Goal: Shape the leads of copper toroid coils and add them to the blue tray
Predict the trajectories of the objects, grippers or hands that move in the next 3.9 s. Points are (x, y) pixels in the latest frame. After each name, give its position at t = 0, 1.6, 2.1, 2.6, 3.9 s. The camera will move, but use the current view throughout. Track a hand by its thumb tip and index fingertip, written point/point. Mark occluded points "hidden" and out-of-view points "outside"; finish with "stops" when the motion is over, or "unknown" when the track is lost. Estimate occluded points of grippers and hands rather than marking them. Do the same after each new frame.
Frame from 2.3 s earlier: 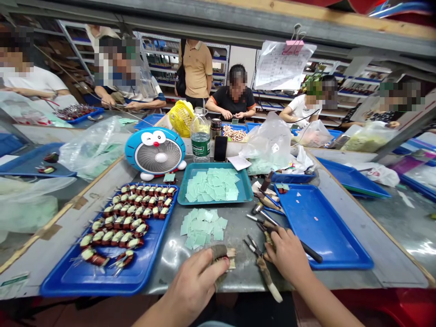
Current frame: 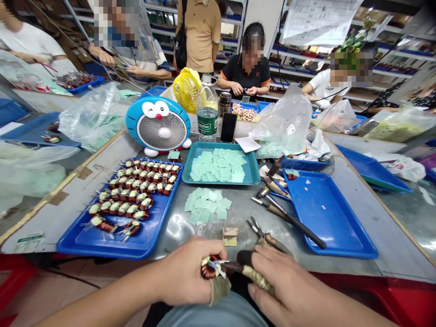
copper toroid coil: (211, 267) (208, 292) (212, 284) (213, 249) (208, 232)
needle-nose pliers with cream wrapped handles: (252, 273) hidden (258, 296) (275, 229) (282, 231)
left hand: (222, 292)/(218, 277) (224, 312)/(216, 301) (222, 300)/(222, 286) (214, 254)/(223, 252) (213, 237)/(216, 224)

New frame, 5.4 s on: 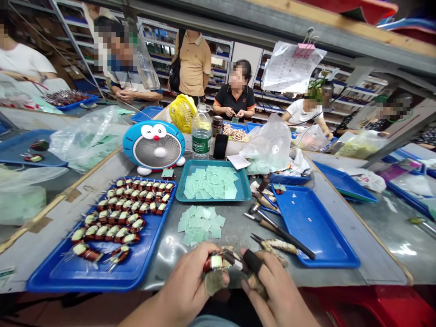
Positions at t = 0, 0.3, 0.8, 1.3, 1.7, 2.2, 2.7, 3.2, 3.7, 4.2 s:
copper toroid coil: (214, 263) (218, 262) (226, 265) (218, 262) (221, 264) (214, 247) (207, 242) (217, 268) (217, 271) (212, 259)
flat-nose pliers with taped handles: (251, 276) (251, 276) (257, 274) (257, 270) (260, 274) (263, 273) (261, 272) (258, 267) (259, 259) (253, 263)
left hand: (224, 274)/(222, 264) (228, 276)/(225, 263) (235, 276)/(228, 268) (227, 273)/(229, 270) (225, 267)/(233, 277) (213, 246)/(226, 248) (203, 237)/(222, 242) (228, 285)/(229, 278) (228, 280)/(224, 285) (220, 272)/(224, 269)
right hand: (252, 281)/(242, 255) (254, 282)/(247, 275) (265, 282)/(260, 282) (258, 275)/(258, 274) (262, 277)/(249, 261) (257, 276)/(252, 251) (255, 280)/(253, 254) (262, 268)/(247, 250) (265, 256)/(262, 255) (259, 269)/(244, 246)

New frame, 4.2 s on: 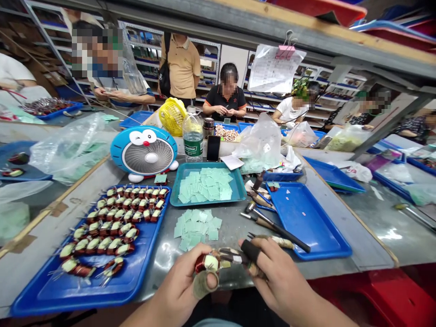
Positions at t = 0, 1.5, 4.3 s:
copper toroid coil: (208, 263) (209, 280) (212, 298)
flat-nose pliers with taped handles: (249, 263) (259, 294) (262, 318)
left hand: (216, 276)/(221, 272) (225, 304)/(222, 275) (223, 316)/(223, 297)
right hand: (257, 269)/(241, 247) (265, 311)/(262, 305) outside/(248, 318)

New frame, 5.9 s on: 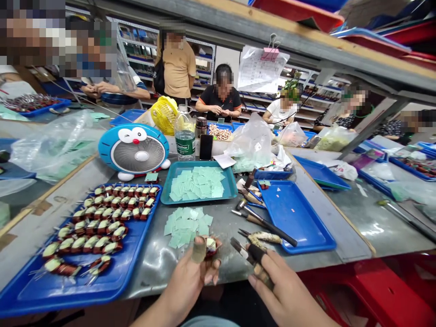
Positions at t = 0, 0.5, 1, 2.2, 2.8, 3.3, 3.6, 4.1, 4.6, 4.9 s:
copper toroid coil: (210, 247) (205, 256) (204, 264) (203, 280) (207, 271) (212, 272) (215, 279) (203, 263) (204, 268) (198, 267)
flat-nose pliers with taped handles: (255, 264) (245, 265) (241, 265) (246, 273) (249, 271) (261, 272) (256, 273) (256, 257) (244, 264) (243, 262)
left hand: (200, 237)/(218, 247) (211, 263)/(218, 250) (214, 277)/(216, 256) (204, 290)/(219, 296) (208, 284)/(217, 285) (226, 291)/(225, 278) (223, 304)/(226, 289) (212, 278)/(218, 261) (213, 279)/(215, 264) (207, 279)/(209, 264)
right hand: (254, 276)/(254, 276) (248, 275)/(245, 275) (248, 271)/(243, 271) (253, 272)/(233, 252) (256, 275)/(237, 249) (266, 278)/(250, 251) (262, 275)/(245, 250) (258, 261)/(243, 239) (251, 265)/(235, 244) (251, 263)/(234, 242)

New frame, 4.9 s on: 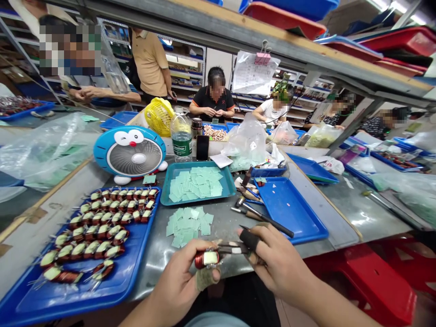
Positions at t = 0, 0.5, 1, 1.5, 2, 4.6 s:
copper toroid coil: (207, 259) (199, 258) (201, 270) (206, 278) (208, 266) (189, 238)
flat-nose pliers with taped handles: (247, 252) (239, 265) (243, 264) (240, 270) (249, 262) (239, 245)
left hand: (216, 269)/(216, 255) (210, 267)/(211, 251) (206, 277)/(214, 275) (211, 282)/(220, 293) (217, 281)/(221, 268) (195, 241)/(200, 227)
right hand: (254, 253)/(238, 234) (243, 269)/(229, 251) (251, 257)/(232, 245) (248, 262)/(230, 251) (255, 261)/(241, 242) (228, 247)/(217, 245)

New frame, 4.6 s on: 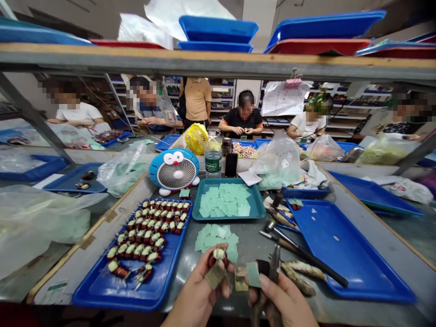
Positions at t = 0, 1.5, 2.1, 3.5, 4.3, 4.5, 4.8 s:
copper toroid coil: (218, 259) (239, 290) (238, 289) (241, 293) (248, 293) (246, 300) (248, 307)
flat-nose pliers with taped handles: (271, 280) (291, 296) (291, 299) (299, 313) (304, 306) (304, 310) (307, 316)
small green square plate: (253, 274) (264, 283) (263, 289) (263, 292) (269, 294) (267, 298) (271, 305)
left hand: (224, 264)/(229, 248) (257, 301)/(246, 284) (253, 297)/(245, 280) (246, 309)/(262, 300) (256, 325)/(262, 287) (256, 320)/(265, 287) (259, 323)/(268, 297)
right hand: (258, 279)/(246, 274) (268, 301)/(261, 272) (266, 306)/(258, 280) (269, 308)/(260, 285) (273, 316)/(267, 283) (272, 319)/(268, 286) (274, 323)/(270, 291)

